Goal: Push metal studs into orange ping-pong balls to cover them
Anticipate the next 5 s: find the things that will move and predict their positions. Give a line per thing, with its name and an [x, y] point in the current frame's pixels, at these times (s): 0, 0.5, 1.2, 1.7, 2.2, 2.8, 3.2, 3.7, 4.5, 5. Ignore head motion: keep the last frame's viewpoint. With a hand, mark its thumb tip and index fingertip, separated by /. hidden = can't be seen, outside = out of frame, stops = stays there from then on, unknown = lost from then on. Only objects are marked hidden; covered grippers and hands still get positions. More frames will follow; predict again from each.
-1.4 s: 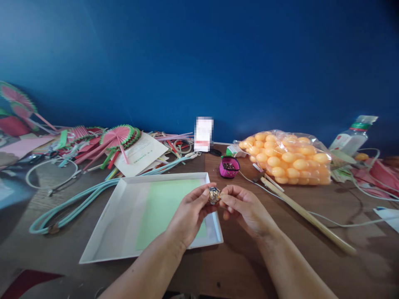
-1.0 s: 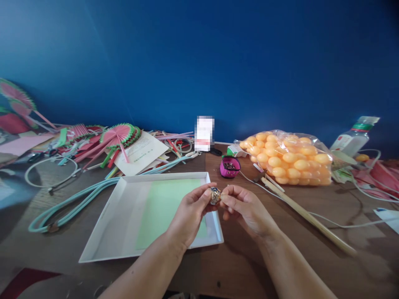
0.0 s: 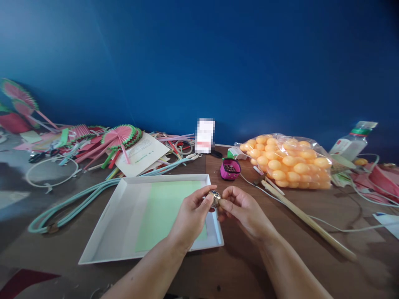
orange ping-pong ball with metal studs: [214, 200] [215, 198] [215, 198] [214, 199] [205, 193] [209, 195] stops
left hand: [216, 193]/[217, 187] [212, 190]/[217, 186] [213, 190]/[216, 188] [214, 191]/[217, 188] [201, 186]/[204, 185] [204, 189]/[207, 187] [204, 189]/[208, 187] [204, 189]/[210, 186] [204, 186]/[212, 188] [205, 188]/[213, 187]
right hand: [221, 200]/[224, 201] [225, 196]/[226, 200] [223, 195]/[225, 199] [218, 199]/[224, 200] [252, 177]/[251, 178] [230, 187]/[228, 188] [233, 184]/[232, 187] [231, 186]/[231, 187] [234, 189]/[233, 186] [236, 190]/[234, 187]

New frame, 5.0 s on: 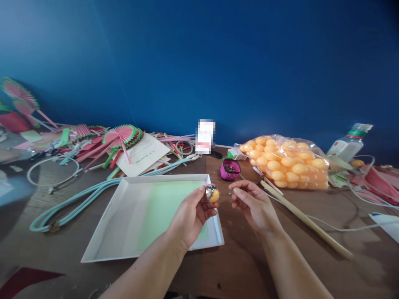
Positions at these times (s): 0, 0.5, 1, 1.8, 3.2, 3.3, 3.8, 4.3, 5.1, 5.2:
left hand: [206, 187]/[214, 187] [206, 188]/[214, 187] [206, 188]/[214, 188] [206, 189]/[215, 188] [216, 194]/[217, 186] stops
right hand: [236, 189]/[234, 186] [240, 187]/[237, 184] [244, 186]/[245, 184] [246, 185]/[246, 184] [226, 195]/[226, 198] stops

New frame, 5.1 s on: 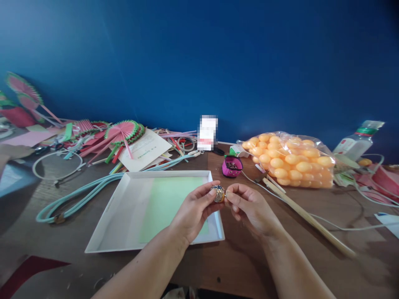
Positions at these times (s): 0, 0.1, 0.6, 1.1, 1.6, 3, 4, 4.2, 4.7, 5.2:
orange ping-pong ball with metal studs: [219, 194] [219, 194] [218, 195] [217, 194] [217, 192] [209, 190] [212, 192] stops
thin wooden toothpick: hidden hidden hidden hidden hidden [246, 175] [246, 174] [245, 174] [232, 186] [226, 194]
left hand: [218, 190]/[219, 182] [218, 190]/[220, 182] [219, 190]/[220, 183] [220, 191]/[220, 183] [217, 189]/[219, 180] [208, 186]/[207, 180] [211, 187]/[212, 182] stops
right hand: [228, 192]/[228, 196] [227, 193]/[228, 196] [227, 194]/[228, 197] [225, 195]/[227, 197] [226, 192]/[227, 194] [252, 176]/[251, 177] [235, 182]/[234, 185] [236, 182]/[236, 185] [237, 182]/[233, 186] [231, 190]/[232, 190]

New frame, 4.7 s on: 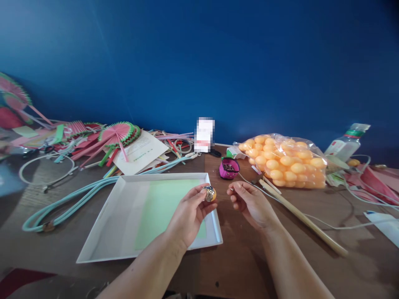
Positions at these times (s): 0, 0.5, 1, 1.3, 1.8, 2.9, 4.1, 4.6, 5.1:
thin wooden toothpick: [229, 189] [223, 197] hidden hidden hidden hidden hidden hidden hidden
left hand: [207, 191]/[209, 185] [208, 190]/[210, 185] [212, 191]/[212, 182] [214, 193]/[214, 184] [217, 195]/[216, 184] [218, 195]/[217, 184] stops
right hand: [234, 184]/[230, 188] [229, 193]/[229, 193] [224, 195]/[223, 195] [225, 194]/[225, 195] [225, 195]/[224, 197] [225, 196]/[225, 198] [224, 197]/[226, 199] stops

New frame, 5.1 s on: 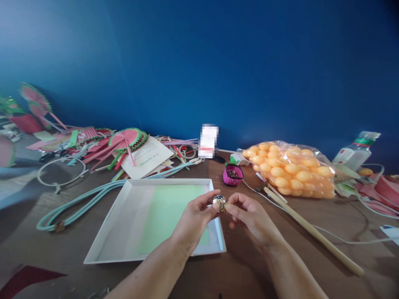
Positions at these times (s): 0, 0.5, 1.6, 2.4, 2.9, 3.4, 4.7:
right hand: [226, 205]/[230, 208] [226, 205]/[230, 208] [241, 191]/[240, 189] [238, 198]/[237, 202] [235, 200]/[236, 201] [234, 194]/[234, 196] [235, 196]/[234, 195]

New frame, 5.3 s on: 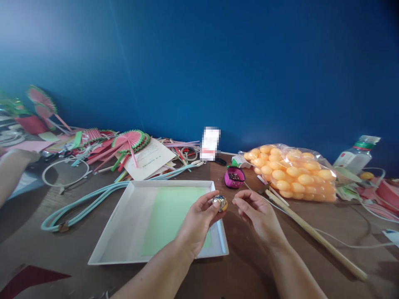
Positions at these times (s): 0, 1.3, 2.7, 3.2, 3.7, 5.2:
right hand: [237, 199]/[236, 198] [227, 205]/[226, 206] [229, 204]/[230, 207] stops

